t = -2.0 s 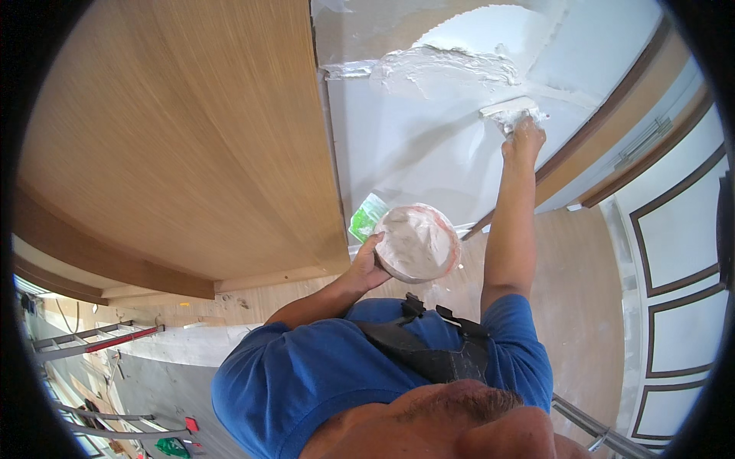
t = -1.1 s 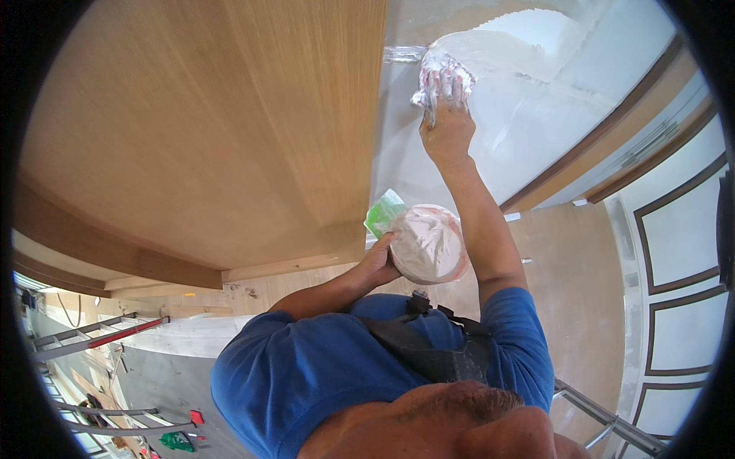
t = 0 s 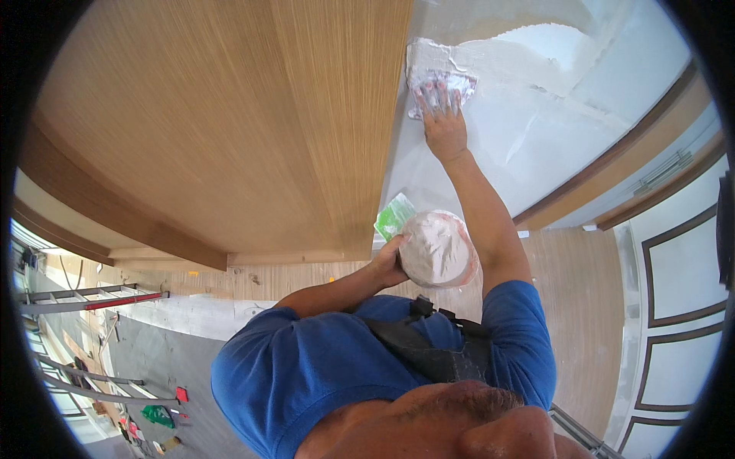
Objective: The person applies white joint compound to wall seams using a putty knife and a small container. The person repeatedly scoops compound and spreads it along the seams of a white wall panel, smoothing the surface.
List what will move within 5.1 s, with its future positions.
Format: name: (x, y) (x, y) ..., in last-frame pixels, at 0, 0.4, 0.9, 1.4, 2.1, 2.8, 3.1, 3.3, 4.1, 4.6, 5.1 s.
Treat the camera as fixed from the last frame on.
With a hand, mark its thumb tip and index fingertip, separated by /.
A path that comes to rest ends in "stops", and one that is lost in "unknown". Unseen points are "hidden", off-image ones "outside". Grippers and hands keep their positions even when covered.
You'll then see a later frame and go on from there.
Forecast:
small round tub of joint compound: (438, 249) (439, 253) (447, 248) (451, 239) (461, 234) (459, 235) (452, 239) stops
wide compound-covered putty knife: (442, 94) (485, 113) (428, 64) (447, 68) (568, 115) (555, 96) (503, 134) (563, 146) (484, 105) (588, 77) (580, 106)
green and white plastic scraper card: (393, 217) (396, 219) (400, 219) (404, 214) (418, 207) (417, 204) (411, 208) stops
left hand: (409, 235)/(427, 232) (411, 237)/(428, 235) (418, 237)/(434, 234) (423, 231)/(437, 227) (434, 223)/(448, 220) (430, 221)/(446, 219) stops
right hand: (431, 117)/(418, 91) (482, 144)/(465, 117) (454, 101)/(428, 90) (471, 111)/(448, 97) (574, 144)/(555, 126) (537, 108)/(554, 87) (497, 156)/(509, 132) (557, 148)/(560, 145) (493, 131)/(487, 99) (572, 94)/(587, 78) (580, 105)/(583, 111)

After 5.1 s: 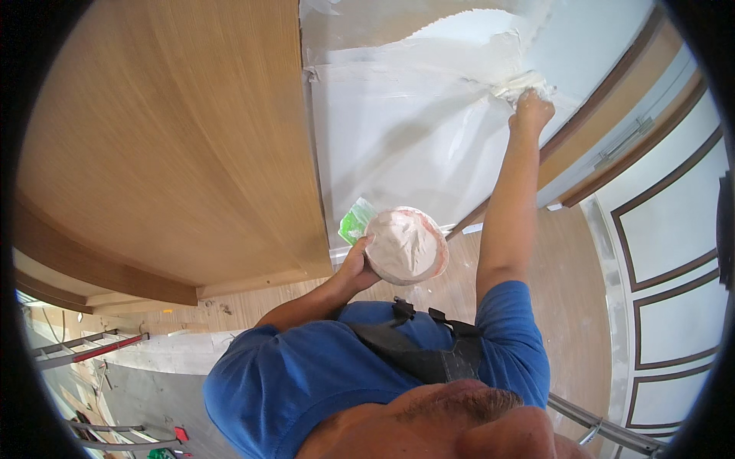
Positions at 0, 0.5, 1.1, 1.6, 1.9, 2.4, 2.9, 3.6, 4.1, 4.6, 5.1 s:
wide compound-covered putty knife: (523, 88) (421, 61) (477, 74) (559, 21) (511, 85) (519, 86) (519, 133) (427, 54) (473, 56) (545, 77) (401, 63)
right hand: (523, 87)/(527, 94) (433, 86)/(432, 69) (481, 95)/(487, 71) (564, 46)/(563, 29) (513, 115)/(507, 84) (503, 102)/(509, 91) (506, 131)/(509, 131) (420, 79)/(422, 70) (464, 89)/(467, 56) (530, 86)/(531, 84) (410, 100)/(408, 67)

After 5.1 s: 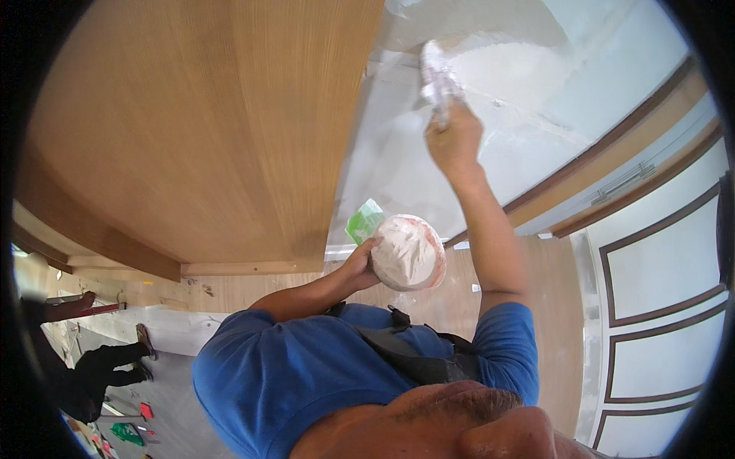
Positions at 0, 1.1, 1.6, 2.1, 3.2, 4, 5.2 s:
wide compound-covered putty knife: (439, 76) (421, 97) (534, 138) (453, 96) (478, 146) (516, 119) (514, 141)
left hand: (381, 237)/(399, 237) (378, 241)/(396, 239) (375, 241)/(391, 241) (375, 241)/(394, 239) (370, 245)/(383, 240) stops
right hand: (440, 113)/(445, 81) (413, 127)/(403, 101) (522, 142)/(521, 138) (442, 107)/(443, 104) (468, 162)/(479, 139) (507, 133)/(504, 128) (501, 159)/(506, 139)

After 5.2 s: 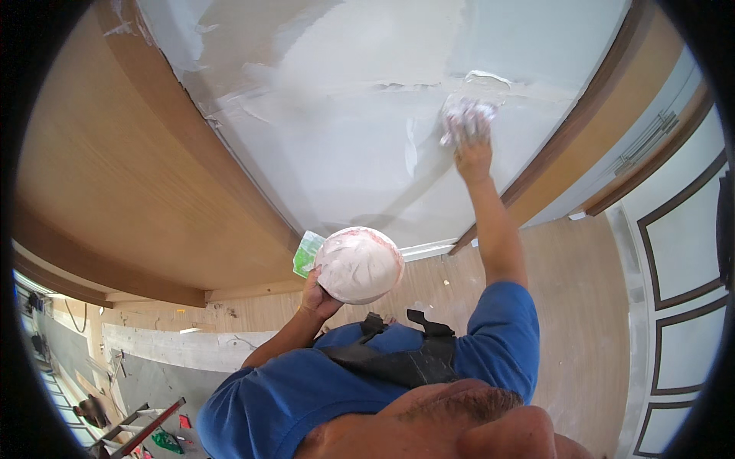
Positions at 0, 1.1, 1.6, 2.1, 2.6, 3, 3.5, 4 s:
small round tub of joint compound: (358, 265) (351, 275) (347, 281) (349, 280) (327, 278) (315, 281) (305, 283) hidden
wide compound-covered putty knife: (467, 119) (447, 96) (346, 89) (345, 113) (402, 166) (393, 158) (356, 44) (343, 44)
green and white plastic scraper card: (308, 254) (302, 265) (299, 266) (302, 267) (278, 284) (273, 305) (271, 316) hidden
left hand: (318, 267)/(339, 255) (313, 278)/(334, 264) (312, 281)/(335, 267) (312, 281)/(336, 267) (291, 296)/(306, 276) (286, 309)/(298, 286) (286, 315)/(288, 293) unknown
right hand: (460, 144)/(451, 120) (441, 112)/(436, 111) (340, 107)/(340, 102) (349, 129)/(351, 124) (420, 175)/(426, 160) (413, 163)/(402, 145) (382, 58)/(351, 55) (366, 57)/(337, 56)

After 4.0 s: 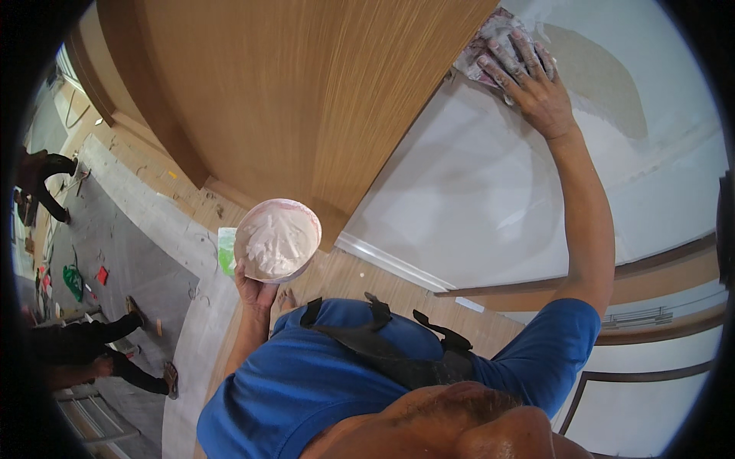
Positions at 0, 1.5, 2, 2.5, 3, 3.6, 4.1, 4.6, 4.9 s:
wide compound-covered putty knife: (494, 52) (533, 85) (515, 94) (489, 117) (549, 70) (548, 41) (574, 134) (537, 40) (521, 21)
right hand: (503, 82)/(480, 58) (522, 108)/(527, 78) (505, 114)/(501, 78) (480, 148)/(470, 116) (561, 99)/(534, 72) (570, 67)/(543, 40) (578, 163)/(571, 124) (555, 79)/(522, 54) (539, 62)/(507, 36)

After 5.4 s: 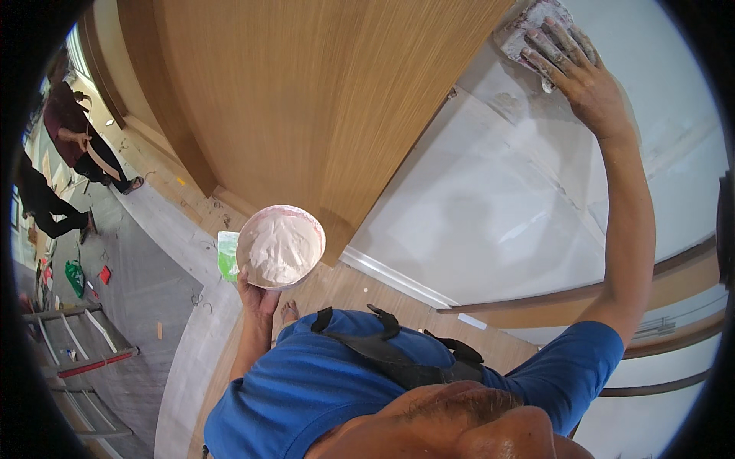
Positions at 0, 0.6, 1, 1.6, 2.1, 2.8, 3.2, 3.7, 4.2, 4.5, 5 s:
wide compound-covered putty knife: (534, 34) (528, 16) (561, 75) (582, 32) (542, 60) (495, 109) (450, 159) (343, 264) (333, 287) (366, 298) (316, 282)
right hand: (558, 72)/(527, 47) (550, 60)/(522, 26) (580, 116)/(550, 86) (583, 59)/(578, 22) (547, 81)/(550, 52) (479, 133)/(479, 100) (454, 188)/(451, 158) (340, 284)/(336, 254) (348, 311)/(324, 286) (383, 314)/(356, 289) (326, 306)/(307, 281)

